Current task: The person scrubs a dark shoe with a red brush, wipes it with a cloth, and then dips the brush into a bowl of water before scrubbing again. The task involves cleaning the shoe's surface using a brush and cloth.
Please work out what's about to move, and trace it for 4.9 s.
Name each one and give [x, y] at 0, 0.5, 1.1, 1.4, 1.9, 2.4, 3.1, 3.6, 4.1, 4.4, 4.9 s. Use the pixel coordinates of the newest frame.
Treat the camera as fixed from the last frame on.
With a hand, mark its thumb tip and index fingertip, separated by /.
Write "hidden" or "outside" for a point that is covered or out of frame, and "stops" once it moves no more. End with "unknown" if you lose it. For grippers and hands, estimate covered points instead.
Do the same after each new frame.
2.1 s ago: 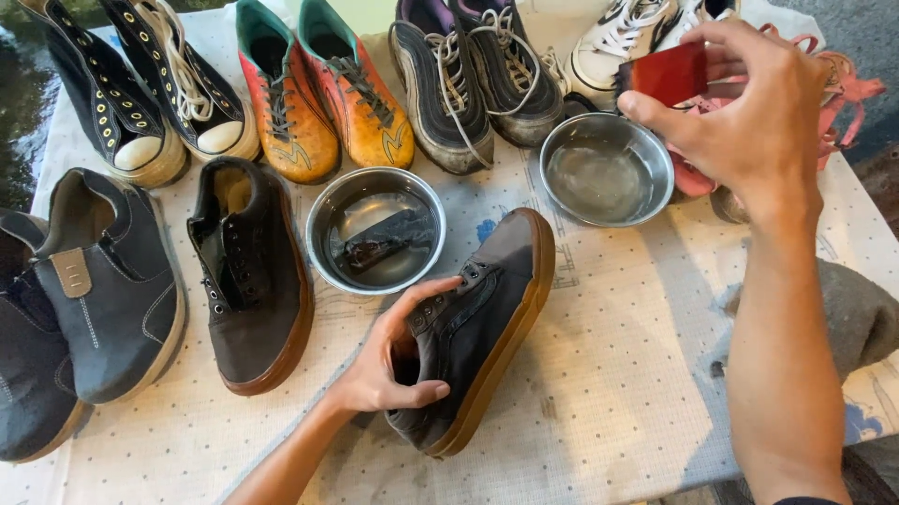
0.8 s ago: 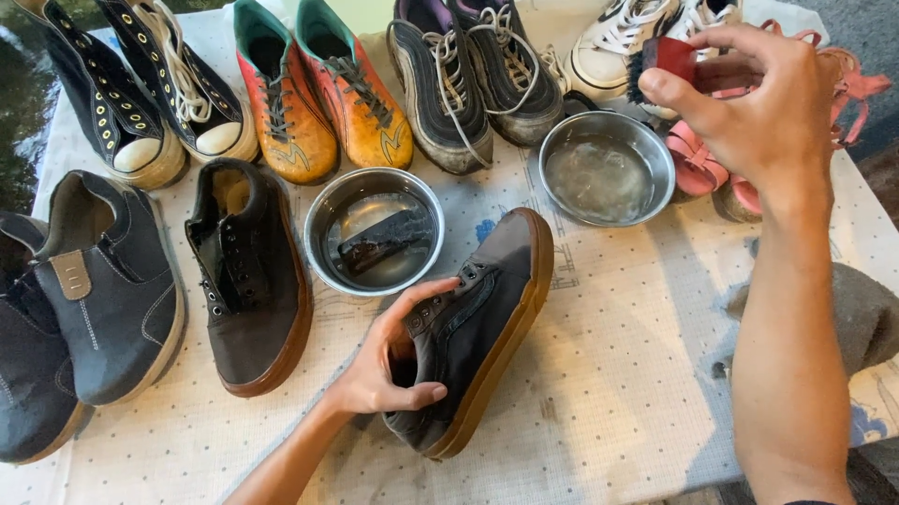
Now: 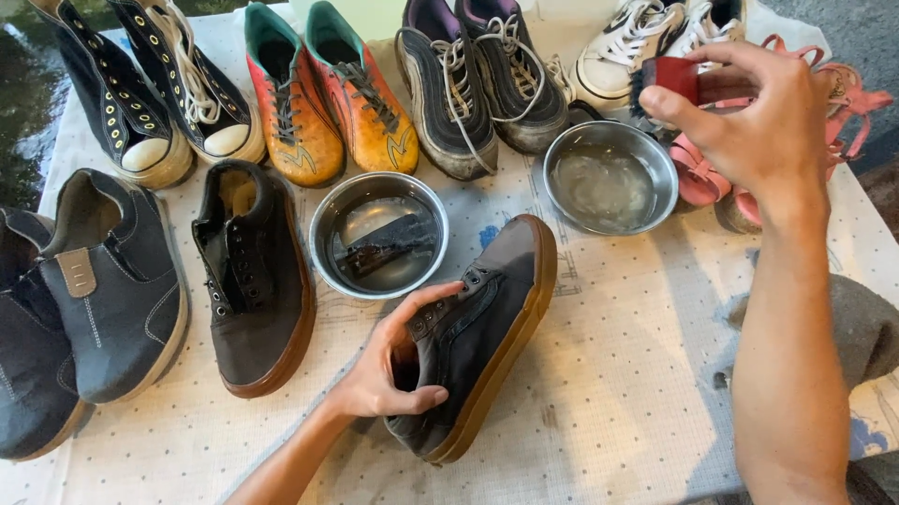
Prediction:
red scrub brush with black bristles: [667, 83] [654, 92] [658, 102] [621, 142] [642, 107] [648, 126] [650, 131] [665, 120] [674, 119] [666, 123] [651, 144]
dark laceless sneaker with brown gum sole: [476, 337] [476, 337] [477, 338] [475, 338] [476, 338] [479, 333] [478, 338] [491, 341] [514, 351] [523, 351] [539, 352]
left hand: [439, 391]/[459, 288] [447, 386]/[463, 290] [447, 388]/[462, 289] [449, 386]/[464, 285] [448, 387]/[464, 286] [451, 384]/[457, 271] [434, 337]/[457, 277] [454, 343]/[473, 288] [485, 375]/[516, 277] [536, 351]/[537, 276] [501, 317]/[549, 282]
right hand: [647, 92]/[681, 61] [652, 96]/[677, 74] [675, 112]/[658, 79] [601, 170]/[624, 118] [626, 134]/[640, 67] [630, 176]/[652, 85] [635, 179]/[652, 89] [642, 172]/[669, 76] [654, 170]/[677, 80] [649, 171]/[667, 83] [636, 185]/[640, 111]

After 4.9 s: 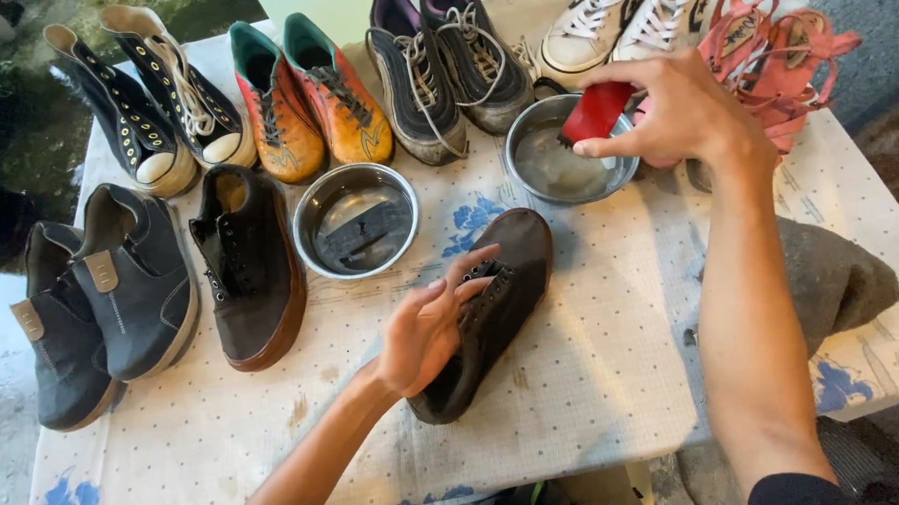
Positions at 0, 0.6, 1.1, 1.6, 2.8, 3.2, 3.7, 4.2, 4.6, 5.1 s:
red scrub brush with black bristles: [596, 112] [597, 115] [598, 114] [593, 118] [586, 109] [595, 99] [589, 104] [582, 108] [596, 69] [585, 113]
left hand: [443, 282]/[499, 250] [428, 284]/[484, 238] [439, 270]/[493, 264] [470, 309]/[494, 264] [446, 297]/[483, 258] stops
right hand: [583, 153]/[585, 81] [582, 151]/[584, 85] [581, 155]/[588, 84] [577, 159]/[586, 88] [569, 144]/[581, 83] [574, 139]/[588, 64] [570, 143]/[582, 70] [562, 144]/[568, 73] [574, 108]/[589, 25] [571, 157]/[571, 80]

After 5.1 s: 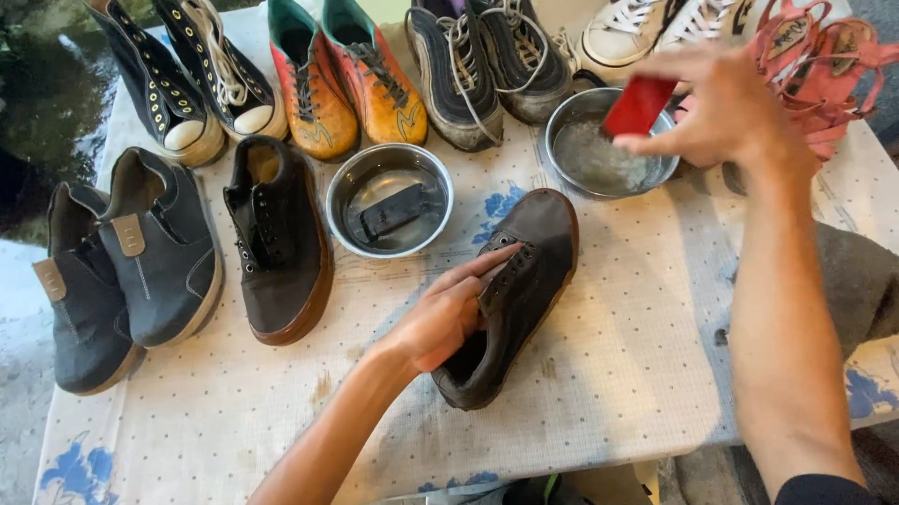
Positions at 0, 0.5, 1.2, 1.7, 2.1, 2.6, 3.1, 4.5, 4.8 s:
red scrub brush with black bristles: [638, 107] [568, 195] [525, 256] [529, 251] [512, 276] [528, 252] [526, 257] [523, 267] [518, 276]
left hand: [484, 283]/[519, 248] [489, 297]/[518, 248] [503, 310]/[516, 246] [494, 313]/[514, 245] [500, 316]/[511, 248] [492, 315]/[515, 245] [500, 298]/[516, 241] [498, 311]/[516, 239] [509, 306]/[520, 242]
right hand: [620, 149]/[625, 72] [561, 242]/[566, 150] [499, 295]/[526, 222] [503, 291]/[529, 217] [494, 331]/[509, 241] [503, 297]/[524, 215] [504, 302]/[522, 223] [501, 333]/[518, 246] [500, 343]/[511, 253]

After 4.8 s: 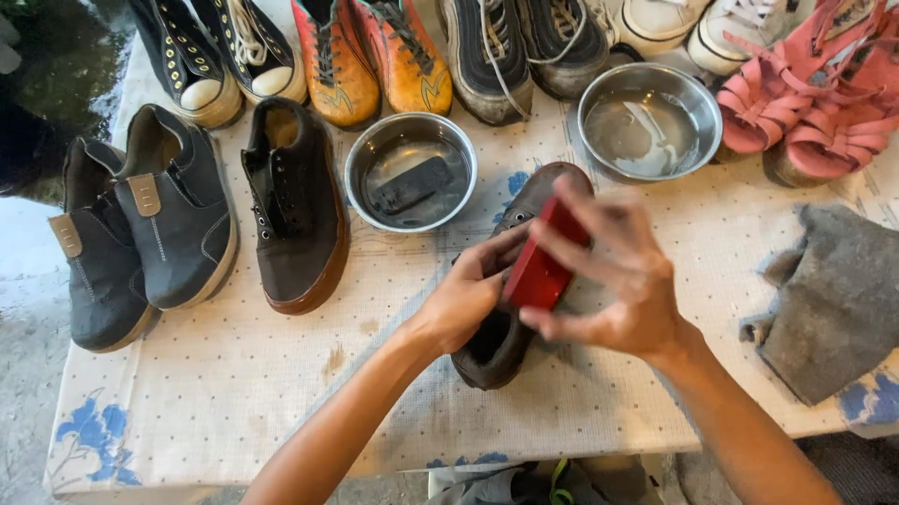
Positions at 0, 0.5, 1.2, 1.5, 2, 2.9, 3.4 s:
red scrub brush with black bristles: [546, 254] [556, 243] [554, 231] [555, 234] [570, 223] [588, 195] [596, 194]
left hand: [531, 286]/[545, 221] [524, 293]/[542, 218] [520, 278]/[541, 222] [519, 274]/[540, 216] [510, 274]/[537, 216] [522, 287]/[544, 222] [529, 279]/[552, 223]
right hand: [521, 323]/[542, 229] [524, 305]/[552, 219] [525, 281]/[562, 209] [530, 275]/[553, 204] [546, 260]/[557, 196] [552, 248]/[567, 171] [566, 238]/[581, 176]

